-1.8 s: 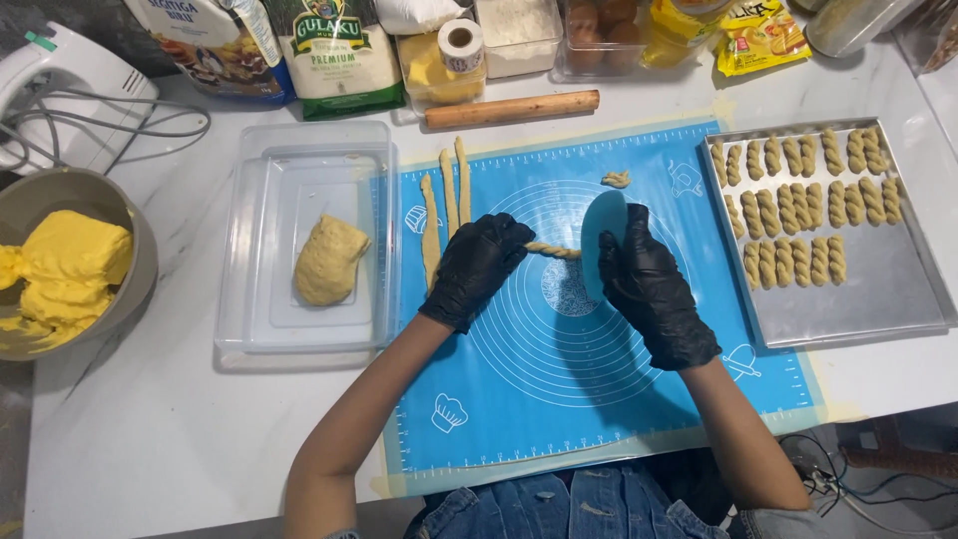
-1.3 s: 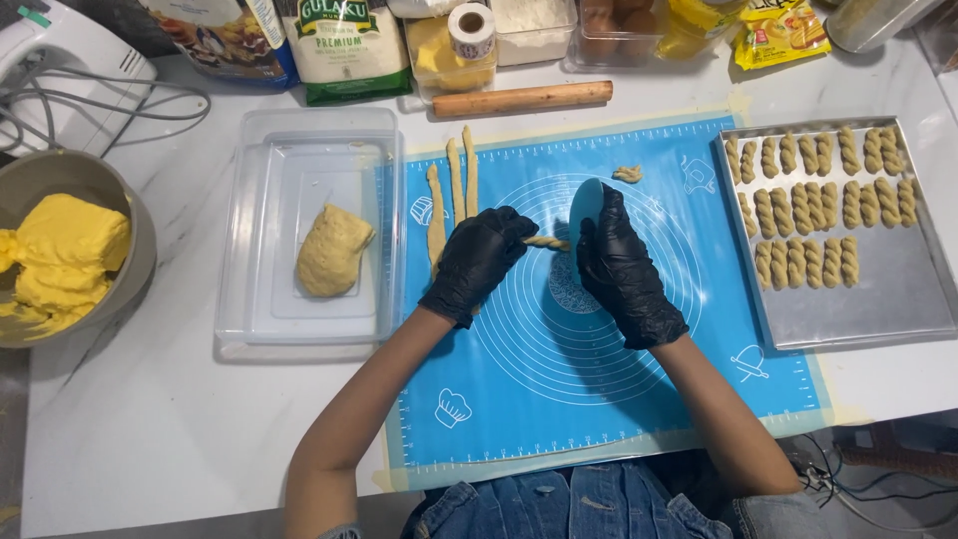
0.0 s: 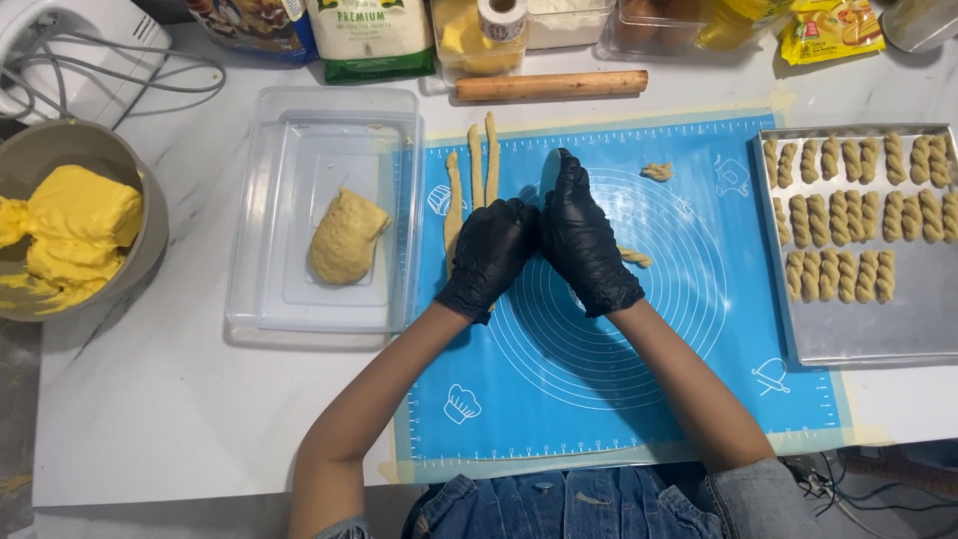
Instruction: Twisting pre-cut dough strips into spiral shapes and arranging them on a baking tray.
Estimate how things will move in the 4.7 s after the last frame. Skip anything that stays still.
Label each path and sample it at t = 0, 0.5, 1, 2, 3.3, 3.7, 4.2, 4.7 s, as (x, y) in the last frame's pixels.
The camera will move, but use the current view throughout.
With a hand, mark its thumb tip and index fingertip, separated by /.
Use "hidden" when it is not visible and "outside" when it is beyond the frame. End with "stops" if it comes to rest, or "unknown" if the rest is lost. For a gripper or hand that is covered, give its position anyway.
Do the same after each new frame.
blue plastic dough scraper: (551, 187) (617, 131) (722, 237) (763, 229) stops
twisted dough piece: (633, 258) (633, 258) (633, 258) (635, 251) (954, 260) (943, 265) (933, 267) outside
left hand: (534, 230)/(531, 226) (528, 218)/(529, 208) (622, 187)/(623, 175) (604, 242)/(604, 237) (940, 235)/(957, 239) (929, 242)/(940, 245) (927, 244)/(943, 246) (796, 193)/(839, 176)
right hand: (547, 206)/(567, 155) (628, 131)/(656, 92) (754, 229)/(780, 184) (662, 264)/(660, 237) (935, 301)/outside (928, 304)/outside (920, 316)/outside (923, 315)/(947, 306)

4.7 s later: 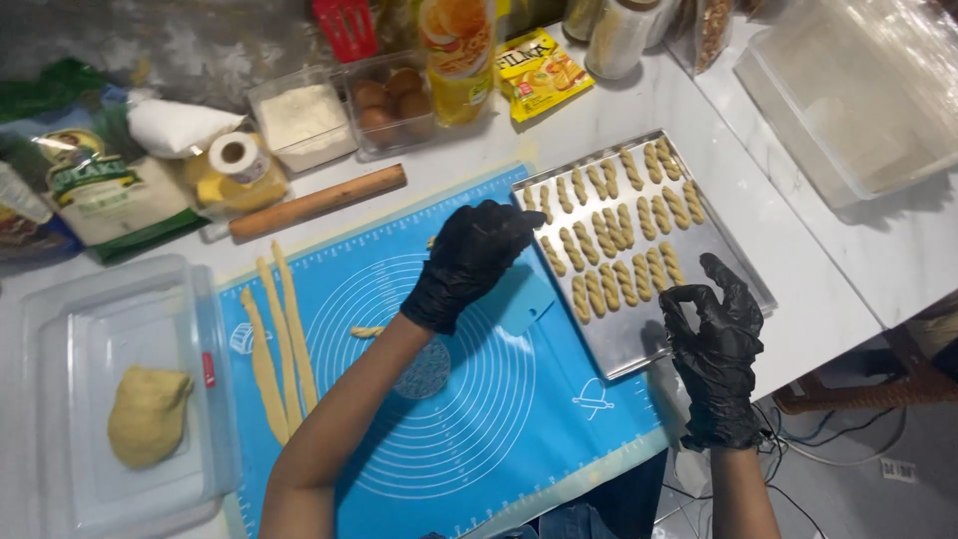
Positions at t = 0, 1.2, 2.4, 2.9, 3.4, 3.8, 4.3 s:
twisted dough piece: (368, 331) (360, 338) (692, 266) (691, 265) (675, 286) stops
left hand: (520, 242)/(539, 221) (342, 345)/(345, 328) (682, 251)/(689, 250) (674, 251)/(684, 248) (490, 266)/(491, 255) (408, 307)/(404, 269) (293, 255)/(269, 236)
right hand: (664, 306)/(672, 294) (398, 343)/(388, 327) (699, 293)/(712, 279) (707, 291)/(718, 270) (603, 328)/(606, 311) (508, 353)/(490, 337) (461, 370)/(441, 348)

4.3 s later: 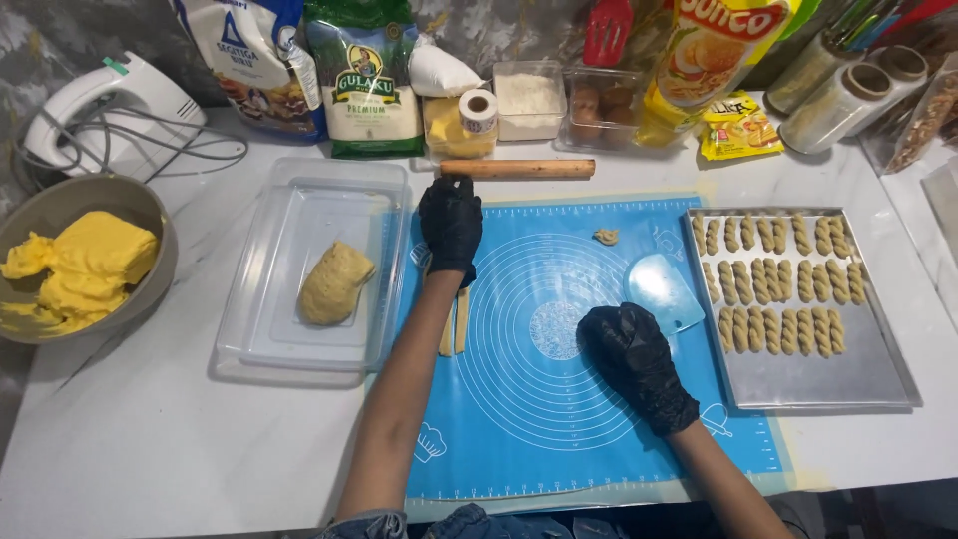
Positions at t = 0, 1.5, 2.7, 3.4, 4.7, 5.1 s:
blue plastic dough scraper: (663, 293) (663, 293) (655, 280) (599, 344) (610, 258) (663, 266)
plain dough strip: hidden (515, 227) (544, 336) stops
plain dough strip: (461, 320) (540, 316) (631, 362) (615, 354) stops
left hand: (477, 201)/(467, 178) (502, 193)/(508, 170) (535, 344)/(539, 287) (541, 372)/(518, 290) (535, 351)/(514, 287) (529, 343)/(517, 289)
right hand: (598, 347)/(592, 319) (548, 325)/(536, 325) (643, 303)/(686, 262) (599, 344)/(619, 299) (612, 256)/(631, 206) (678, 247)/(697, 211)

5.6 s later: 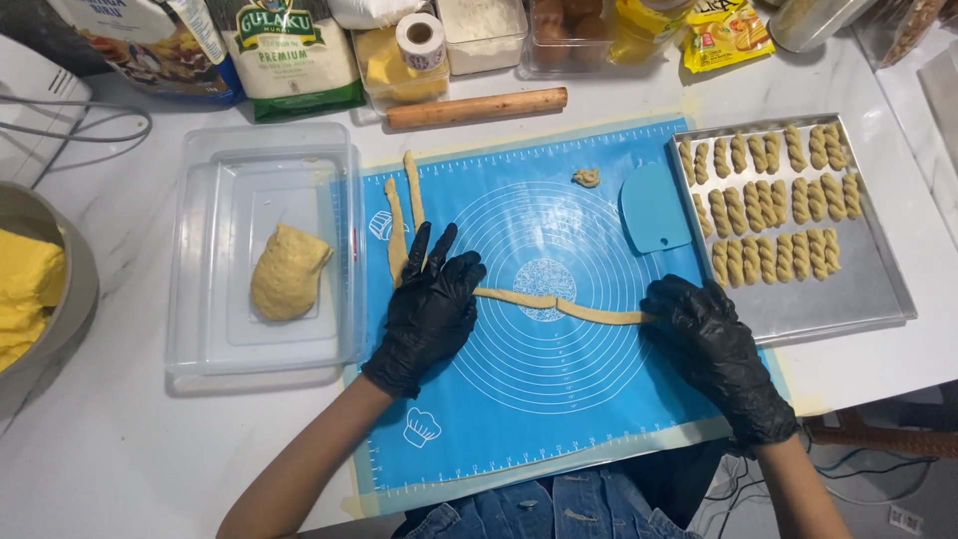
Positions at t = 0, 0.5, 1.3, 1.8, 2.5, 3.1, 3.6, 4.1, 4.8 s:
plain dough strip: (516, 298) (512, 297) (516, 300) (517, 300) (532, 299) (560, 310) (569, 266) (565, 266) (576, 261)
plain dough strip: (602, 316) (609, 288) (527, 217) stops
left hand: (465, 304)/(481, 270) (463, 302)/(472, 278) (467, 287)/(473, 283) (484, 301)/(489, 284) (498, 303)/(504, 281) (577, 398)/(560, 315) (587, 319)/(570, 237) (591, 319)/(578, 241) (584, 304)/(568, 227)
right hand: (657, 335)/(644, 308) (661, 299)/(652, 280) (581, 261)/(583, 229) (563, 309)/(557, 304) (572, 321)/(570, 307) (573, 381)/(580, 323) (559, 313)/(581, 239) (565, 333)/(588, 265) (570, 303)/(602, 238)

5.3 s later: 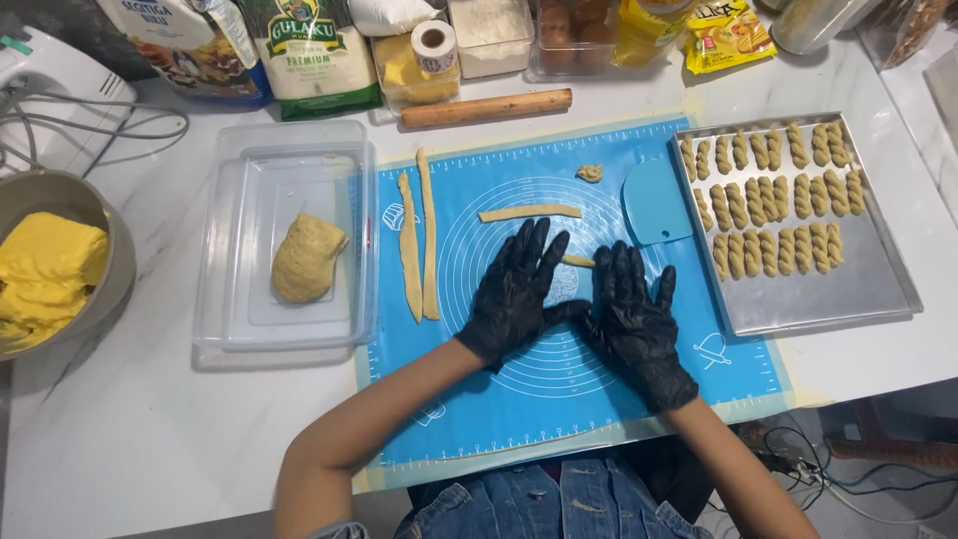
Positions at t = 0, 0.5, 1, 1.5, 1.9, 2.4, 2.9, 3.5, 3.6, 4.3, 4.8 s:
plain dough strip: (576, 260) (573, 272) (525, 267) (580, 273) (579, 261) (573, 259) (571, 262) (572, 262) (576, 262) (571, 260) (567, 255)
left hand: (586, 308)/(562, 231) (574, 338)/(551, 253) (592, 350)/(579, 268) (588, 341)/(571, 262) (586, 313)/(574, 237) (580, 305)/(566, 231) (580, 313)/(567, 237) (582, 316)/(564, 239) (586, 314)/(572, 236) (574, 317)/(574, 241) (574, 297)/(561, 223)
right hand: (573, 311)/(607, 250) (580, 333)/(612, 270) (575, 342)/(590, 278) (571, 330)/(600, 267) (571, 308)/(603, 245) (574, 305)/(607, 246) (576, 317)/(608, 253) (586, 313)/(616, 251) (583, 307)/(615, 245) (555, 310)/(591, 244) (561, 297)/(596, 234)

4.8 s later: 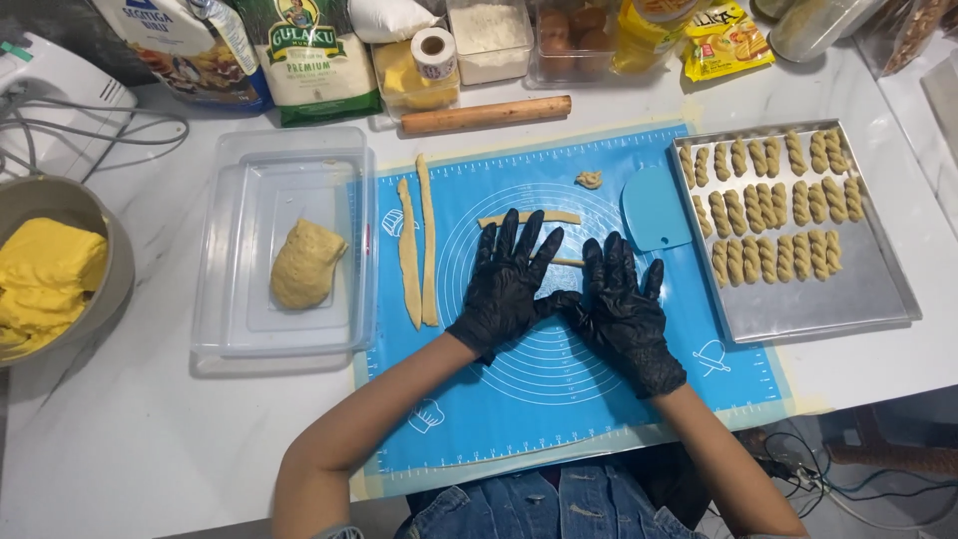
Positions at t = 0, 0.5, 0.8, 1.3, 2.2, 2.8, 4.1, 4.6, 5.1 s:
plain dough strip: (566, 262) (563, 271) (561, 287) (557, 284) (514, 280) (545, 272) (560, 297) (548, 290) (586, 290)
left hand: (573, 305)/(559, 231) (566, 318)/(551, 243) (557, 354)/(540, 273) (552, 344)/(530, 263) (574, 362)/(572, 283) (576, 329)/(579, 261) (547, 356)/(549, 278) (465, 277)/(475, 257) (512, 245)/(511, 239)
right hand: (560, 304)/(595, 241) (563, 325)/(600, 263) (569, 356)/(598, 290) (576, 349)/(604, 285) (557, 358)/(582, 289) (561, 328)/(590, 262) (576, 363)/(609, 297) (627, 318)/(623, 294) (666, 334)/(666, 317)

